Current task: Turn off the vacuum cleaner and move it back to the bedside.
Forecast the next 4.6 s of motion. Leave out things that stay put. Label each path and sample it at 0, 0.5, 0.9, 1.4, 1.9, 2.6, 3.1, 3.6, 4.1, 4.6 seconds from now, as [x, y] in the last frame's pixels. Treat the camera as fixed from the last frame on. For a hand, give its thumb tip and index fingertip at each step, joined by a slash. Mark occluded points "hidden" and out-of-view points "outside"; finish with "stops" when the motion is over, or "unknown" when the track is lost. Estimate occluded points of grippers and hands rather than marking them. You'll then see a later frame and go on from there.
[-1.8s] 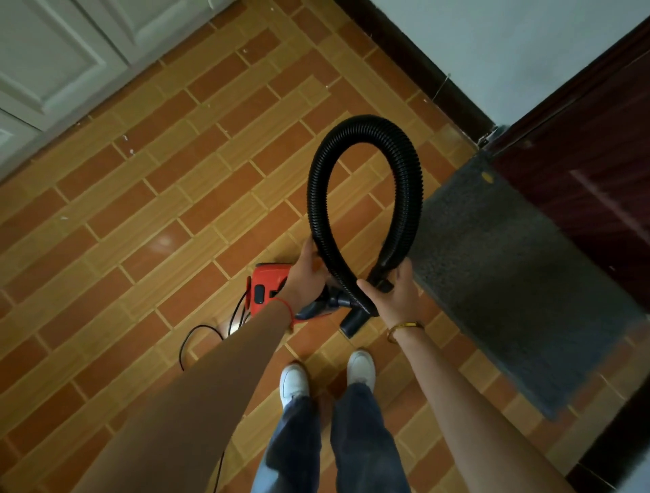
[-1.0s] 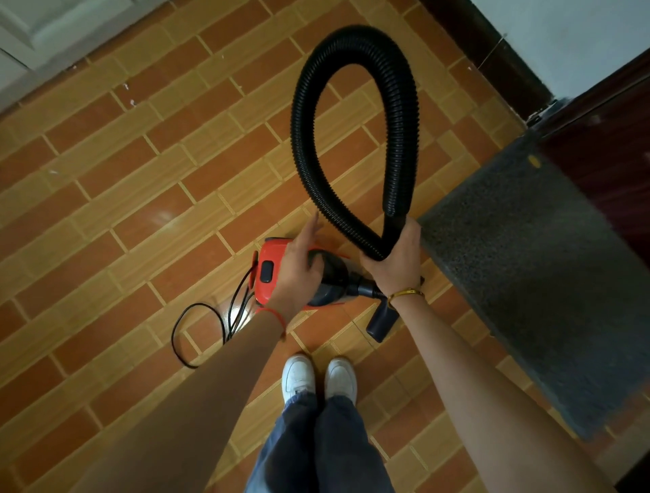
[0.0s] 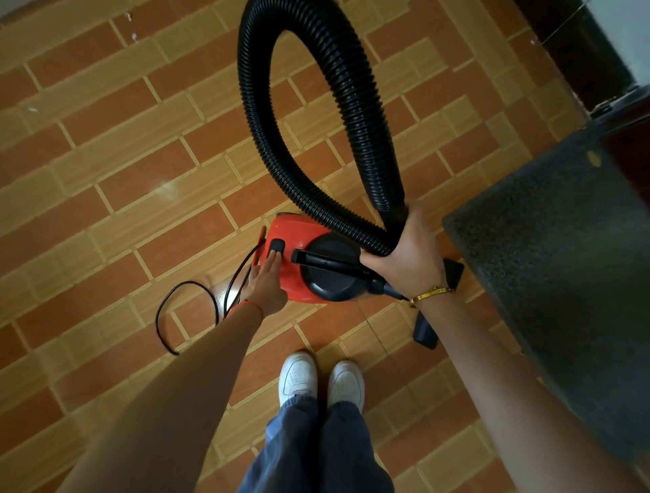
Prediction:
red and black vacuum cleaner: [319, 260] [319, 260] [323, 261] [315, 267] [234, 299] outside hidden hidden outside outside
black ribbed vacuum hose with wand: [297, 10] [294, 14] outside outside hidden hidden hidden hidden hidden hidden
left hand: [274, 291]/[277, 251] [281, 292]/[276, 252] [317, 270]/[323, 239] [321, 273]/[319, 256] [237, 305]/[230, 273] unknown
right hand: [360, 251]/[392, 214] [358, 249]/[389, 213] [366, 255]/[397, 218] [370, 249]/[404, 206] [269, 231]/[316, 127] unknown

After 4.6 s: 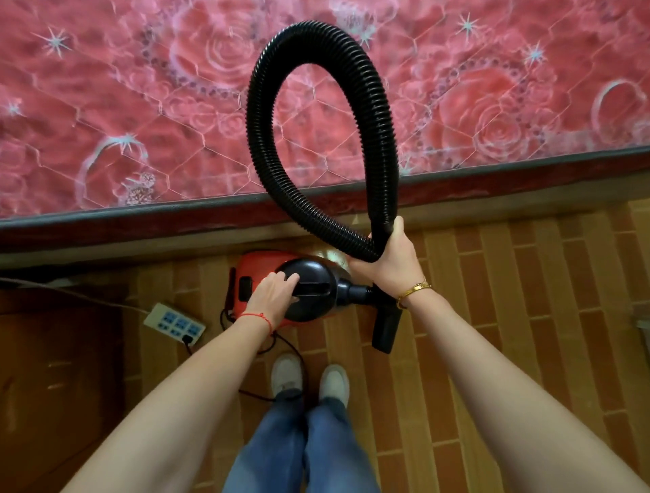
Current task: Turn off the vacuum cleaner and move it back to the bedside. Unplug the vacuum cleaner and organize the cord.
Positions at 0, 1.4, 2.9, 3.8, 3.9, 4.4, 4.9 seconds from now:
red and black vacuum cleaner: [295, 289] [306, 274] [302, 262] stops
black ribbed vacuum hose with wand: [313, 42] [346, 72] [341, 292] stops
black power cord with plug: [279, 341] [279, 341] [279, 341] [279, 341] [279, 341] [264, 332] [257, 324]
left hand: [295, 293]/[292, 282] [297, 279]/[300, 257] [196, 333]/[185, 307] [177, 353]/[160, 332] [184, 346]/[165, 326] [184, 322]/[155, 306] [179, 306]/[149, 290]
right hand: [346, 258]/[377, 231] [331, 236]/[382, 187] [268, 269]/[279, 234] [179, 338]/[191, 331] [175, 338]/[189, 330] [166, 324]/[171, 314] [161, 306]/[160, 297]

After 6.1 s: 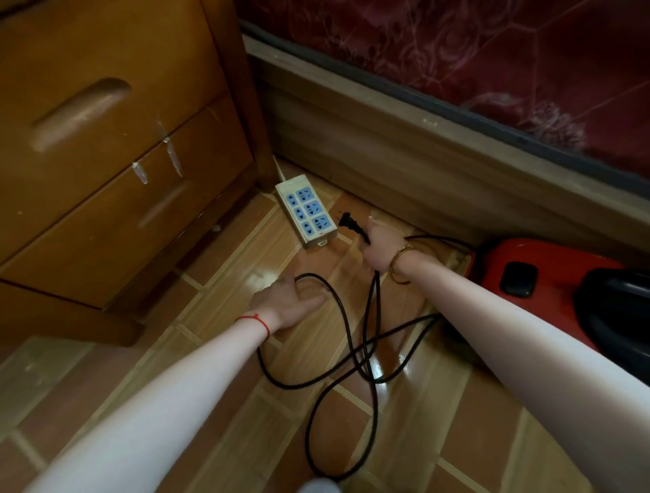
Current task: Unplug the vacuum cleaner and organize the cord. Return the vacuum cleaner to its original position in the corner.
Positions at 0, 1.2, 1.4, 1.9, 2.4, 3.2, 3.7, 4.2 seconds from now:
red and black vacuum cleaner: [569, 300] [569, 300] [569, 300] [569, 300] [569, 300] [569, 300] [550, 343] [554, 344]
black power cord with plug: [355, 356] [364, 350] [365, 347] [353, 273] [430, 232] [492, 219] [484, 209] [482, 210]
left hand: [330, 294]/[293, 273] [376, 360]/[352, 312] [371, 358]/[357, 319] [378, 291]/[371, 270] [473, 248]/[481, 231] outside outside outside
right hand: [362, 241]/[361, 239] [405, 267]/[401, 269] [409, 266]/[405, 269] [459, 219]/[472, 231] outside outside unknown

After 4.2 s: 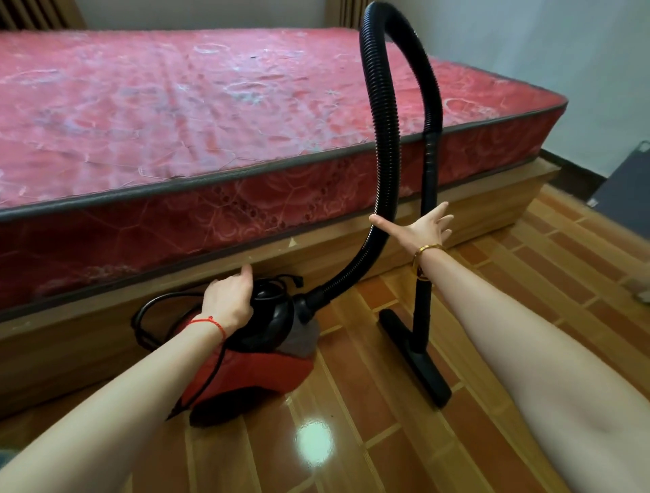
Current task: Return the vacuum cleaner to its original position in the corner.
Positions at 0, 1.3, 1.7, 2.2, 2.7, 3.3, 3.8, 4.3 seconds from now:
red and black vacuum cleaner: [254, 351] [258, 339] [257, 338] [258, 340] [255, 341] [220, 353] hidden hidden
black ribbed vacuum hose with wand: [381, 25] [464, 42] [417, 50] [298, 60] [93, 68] outside hidden hidden
black power cord with plug: [173, 305] [180, 296] [179, 293] [177, 304] [173, 306] [97, 325] hidden hidden
left hand: [242, 301]/[242, 262] [250, 290]/[252, 250] [251, 288]/[252, 252] [253, 299]/[251, 276] [258, 303]/[250, 269] [220, 318]/[225, 275] unknown
right hand: [370, 216]/[444, 204] [386, 206]/[415, 227] [375, 212]/[392, 223] [343, 211]/[366, 203] [305, 229]/[322, 205] [304, 186]/[315, 157] unknown

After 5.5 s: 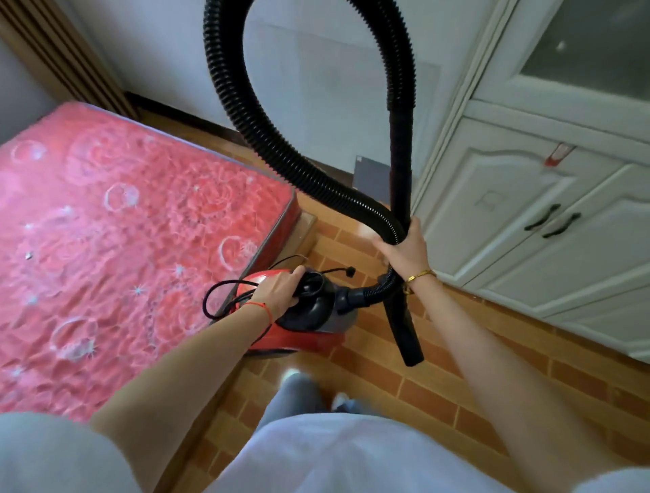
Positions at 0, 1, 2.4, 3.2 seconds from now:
red and black vacuum cleaner: [297, 312] [335, 137] [354, 186] [346, 194]
black ribbed vacuum hose with wand: [225, 36] outside [345, 113] [333, 134]
black power cord with plug: [234, 292] [301, 116] [330, 174] [325, 179]
left hand: [293, 294]/[299, 269] [333, 131]/[344, 119] [347, 183]/[357, 179] [342, 187]/[348, 187]
right hand: [373, 238]/[395, 220] [397, 91]/[414, 90] [385, 173]/[400, 172] [372, 186]/[385, 185]

